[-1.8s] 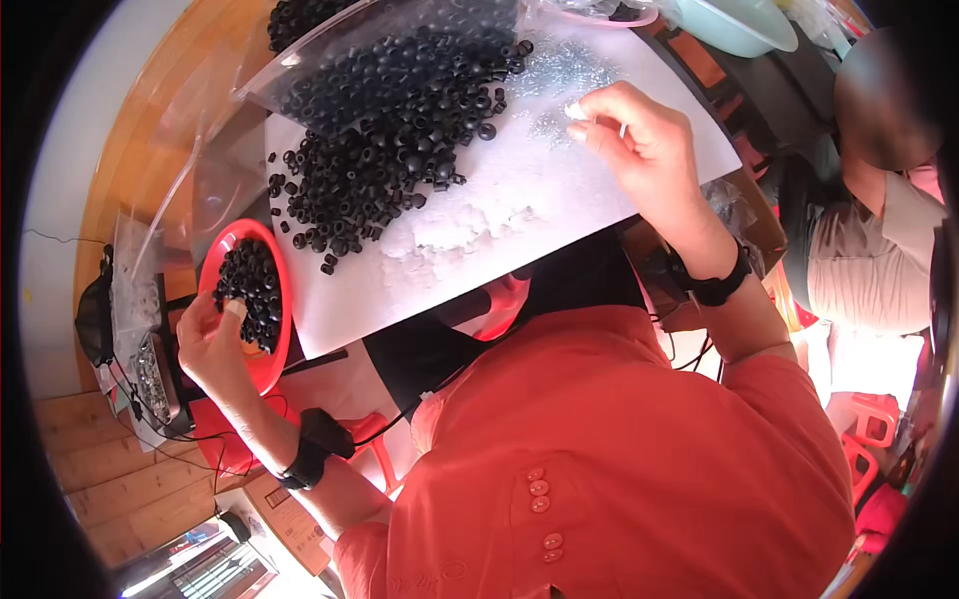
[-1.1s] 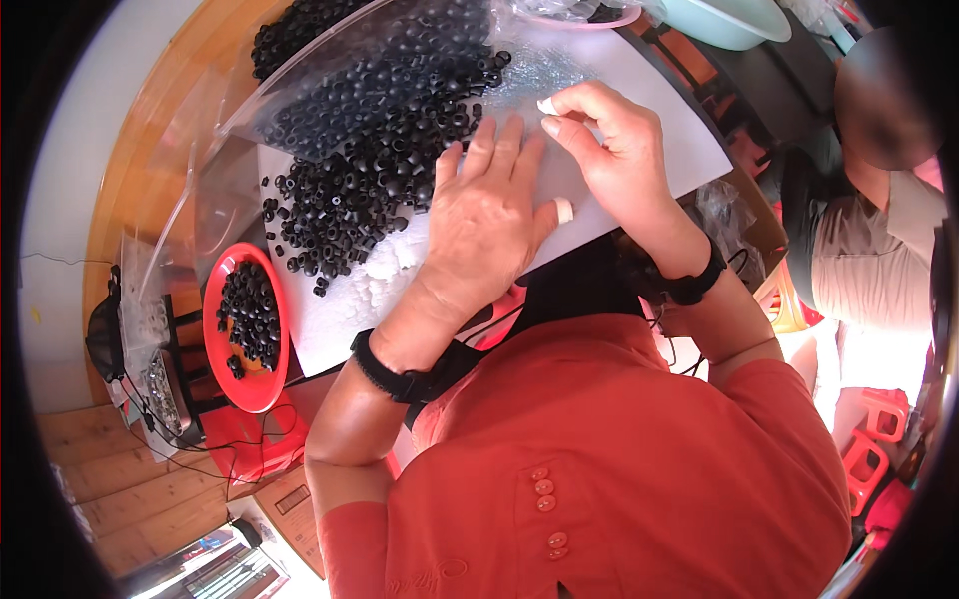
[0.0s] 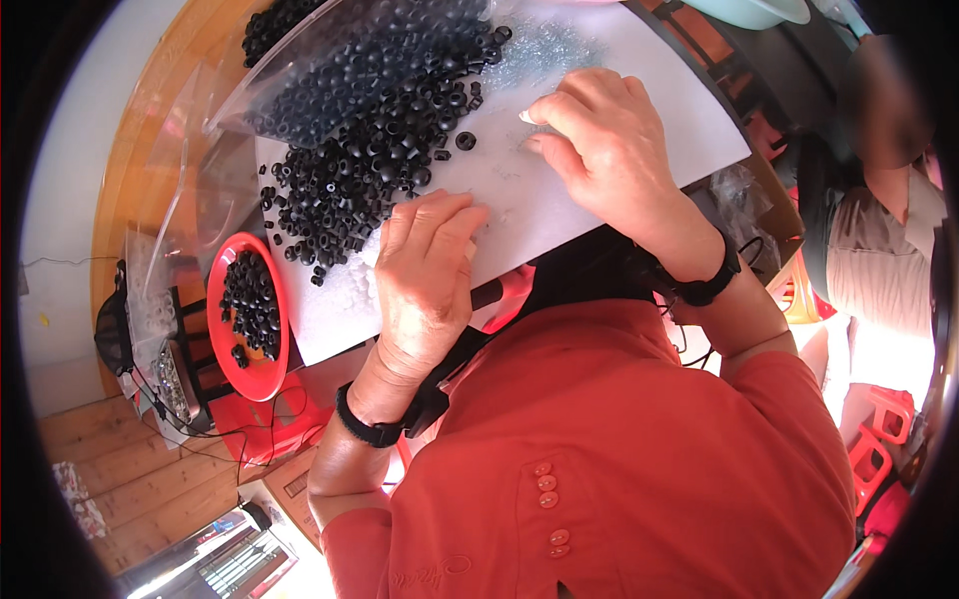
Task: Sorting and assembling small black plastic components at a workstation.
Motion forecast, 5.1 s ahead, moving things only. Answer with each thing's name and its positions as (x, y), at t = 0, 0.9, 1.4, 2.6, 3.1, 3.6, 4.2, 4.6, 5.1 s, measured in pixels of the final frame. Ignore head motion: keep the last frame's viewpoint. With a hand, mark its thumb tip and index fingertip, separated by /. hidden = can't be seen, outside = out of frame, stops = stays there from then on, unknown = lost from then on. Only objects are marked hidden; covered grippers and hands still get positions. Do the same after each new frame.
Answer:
round black plastic shell: (466, 141) (466, 141) (472, 134) (424, 245) (406, 253) (403, 253) (405, 241) (412, 242) (415, 238)
tiny metal spring: hidden (492, 191) (508, 150) hidden hidden hidden hidden hidden hidden
left hand: (461, 243)/(480, 211) (480, 199)/(482, 193) (455, 149)/(460, 134) (413, 250)/(425, 230) (392, 260)/(410, 234) (389, 259)/(403, 235) (392, 251)/(407, 220) (398, 250)/(413, 221) (404, 243)/(419, 218)
right hand: (542, 137)/(543, 124) (506, 192)/(501, 181) (524, 155)/(523, 137) (463, 144)/(457, 142) (472, 140)/(463, 133) (483, 190)/(470, 180) (465, 192)/(459, 180) (485, 188)/(471, 176) (461, 186)/(448, 177)

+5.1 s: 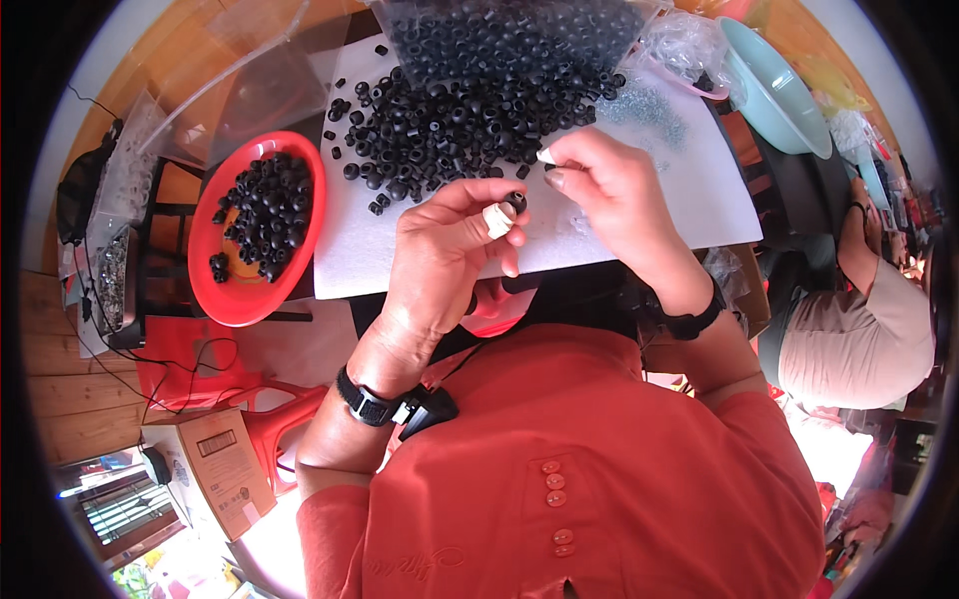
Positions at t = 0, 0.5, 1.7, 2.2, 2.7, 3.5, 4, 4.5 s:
small black plastic plunger: (550, 166) (524, 180) (527, 202) (521, 200) hidden hidden hidden hidden
left hand: (505, 202)/(518, 187) (508, 198)/(517, 187) (518, 211)/(513, 201) (511, 207)/(508, 199) (512, 204)/(516, 198) (517, 232)/(525, 244) (267, 202)/(260, 183) (577, 187)/(576, 180)
right hand: (560, 178)/(554, 165) (530, 182)/(526, 174) (545, 205)/(545, 199) (540, 211)/(541, 199) (534, 223)/(536, 201) (513, 245)/(541, 242) (590, 172)/(604, 133) (634, 153)/(644, 146)

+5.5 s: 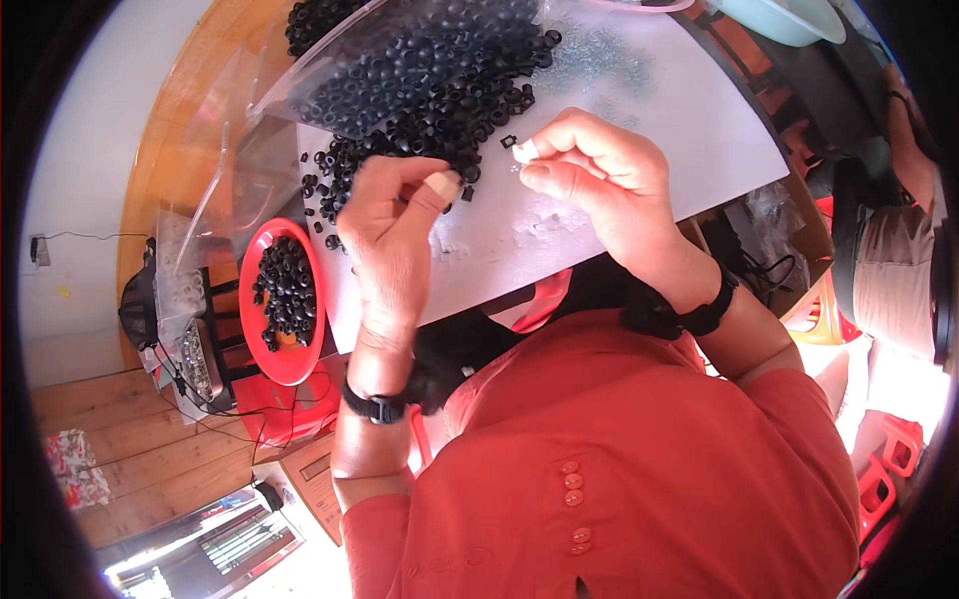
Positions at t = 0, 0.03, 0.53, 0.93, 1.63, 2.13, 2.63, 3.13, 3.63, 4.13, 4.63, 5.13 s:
round black plastic shell: hidden hidden (490, 187) (503, 201) (506, 229) (500, 236) (481, 245) (490, 257) (484, 263) (465, 254) (405, 269) (420, 274)
tiny metal spring: (515, 168) (517, 168) (520, 169) (526, 172) (536, 178) hidden hidden hidden hidden hidden hidden hidden
left hand: (444, 184)/(448, 174) (430, 187)/(427, 171) (436, 177)/(442, 154) (496, 211)/(493, 188) (509, 236)/(511, 210) (502, 237)/(492, 228) (477, 249)/(473, 239) (495, 262)/(497, 240) (486, 255)/(492, 236) (460, 251)/(474, 236) (396, 271)/(413, 248) (412, 275)/(425, 251)
right hand: (528, 180)/(526, 165) (530, 177)/(528, 162) (530, 177)/(530, 163) (535, 170)/(535, 156) (547, 185)/(550, 170) (545, 190)/(548, 176) (539, 210)/(544, 195) (506, 253)/(510, 243) (498, 246)/(496, 237) (489, 258)/(480, 239) (497, 174)/(487, 170) (535, 186)/(525, 176)

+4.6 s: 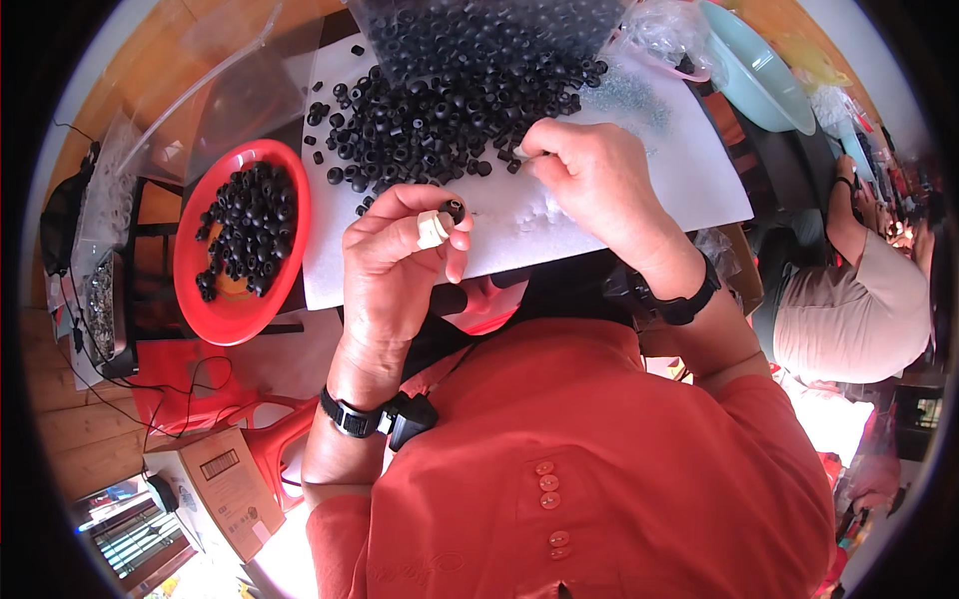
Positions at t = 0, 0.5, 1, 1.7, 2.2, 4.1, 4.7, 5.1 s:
round black plastic shell: (453, 211) (468, 220) (480, 219) (514, 205) (513, 201) (514, 212) stops
small black plastic plunger: hidden (547, 174) hidden hidden (534, 180) (522, 197) hidden hidden
left hand: (429, 216)/(448, 200) (448, 223)/(460, 206) (461, 222)/(472, 205) (500, 210)/(512, 189) (499, 205)/(507, 191) (508, 207)/(508, 200) (505, 207)/(506, 200) (499, 204)/(504, 195)
right hand: (537, 158)/(528, 152) (558, 181)/(551, 170) (554, 176)/(551, 172) (537, 182)/(533, 169) (536, 184)/(546, 180) (537, 204)/(541, 196) (534, 210)/(540, 204) (517, 227)/(534, 212)

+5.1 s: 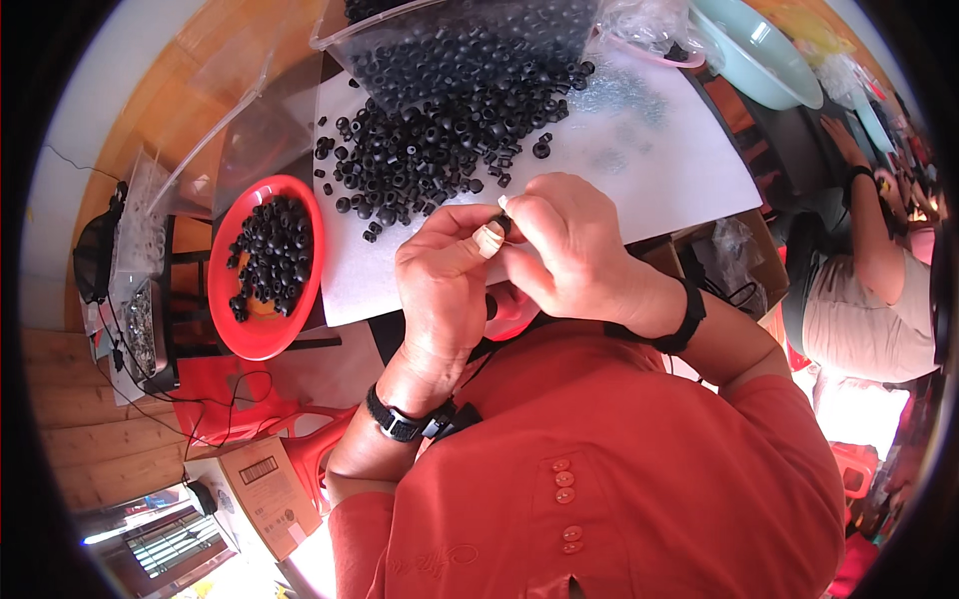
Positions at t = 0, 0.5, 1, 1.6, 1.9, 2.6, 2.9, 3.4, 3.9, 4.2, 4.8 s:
round black plastic shell: (502, 223) (519, 235) (480, 236) (433, 239) (410, 241) hidden hidden hidden hidden hidden hidden
round black plastic shell: (541, 150) (541, 150) (541, 150) (541, 150) (541, 150) (541, 150) (541, 148) (559, 189) (547, 211) (541, 214) (529, 221)
left hand: (491, 218)/(497, 209) (513, 229)/(520, 236) (495, 248)/(503, 257) (508, 257)/(516, 268) (396, 243)/(404, 241) (481, 174)/(488, 161) (522, 159)/(535, 142) (546, 197)/(550, 179) (550, 224)/(548, 203) (547, 234)/(549, 216) (521, 220)/(527, 212)
right hand: (511, 238)/(521, 223) (512, 245)/(532, 224) (498, 262)/(527, 255) (497, 273)/(534, 271) (510, 242)/(521, 214) (569, 154)/(563, 147) (574, 144)/(580, 137) (587, 140)/(602, 136) (568, 197)/(577, 189) (556, 212)/(563, 202) (554, 230)/(544, 210)

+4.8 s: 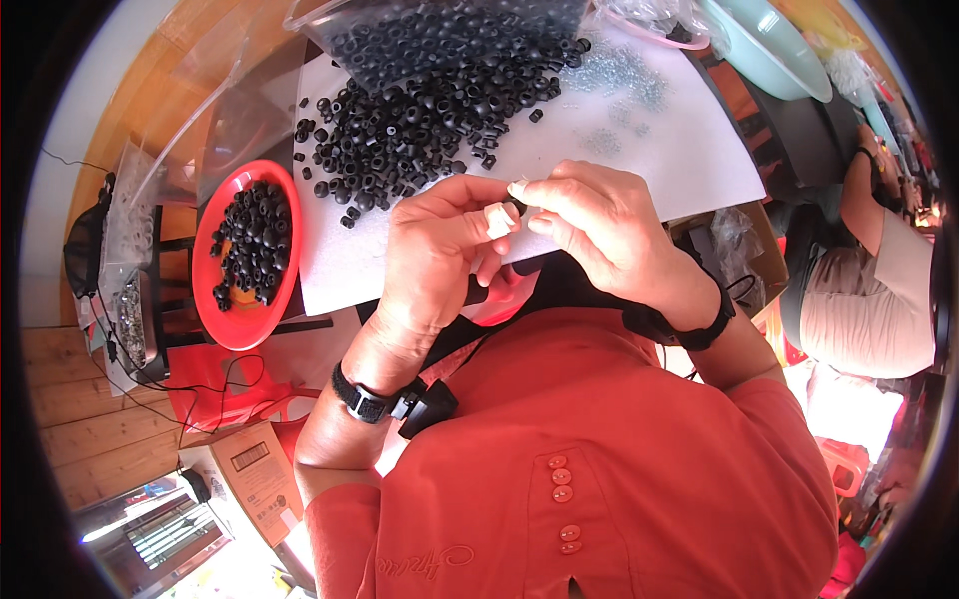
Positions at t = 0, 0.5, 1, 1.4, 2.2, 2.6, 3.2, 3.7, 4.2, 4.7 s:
round black plastic shell: (514, 205) (475, 187) (469, 196) (475, 196) (420, 143) (437, 159) (484, 184) (482, 183) (480, 196) (487, 205)
small black plastic plunger: (535, 115) (535, 115) (536, 113) (542, 121) (429, 249) (446, 269) (481, 160) (485, 156) hidden hidden
left hand: (506, 205)/(513, 195) (447, 183)/(489, 179) (446, 192)/(485, 183) (455, 195)/(489, 185) (398, 150)/(426, 133) (413, 161)/(441, 149) (478, 191)/(485, 173) (474, 187)/(486, 175) (479, 192)/(484, 181) (482, 198)/(489, 188)
right hand: (541, 215)/(529, 195) (570, 112)/(569, 94) (555, 114)/(536, 104) (555, 122)/(550, 111) (440, 248)/(444, 240) (457, 274)/(447, 259) (493, 165)/(502, 149) (494, 161)/(505, 148) (482, 180)/(493, 166) (489, 184)/(510, 181)

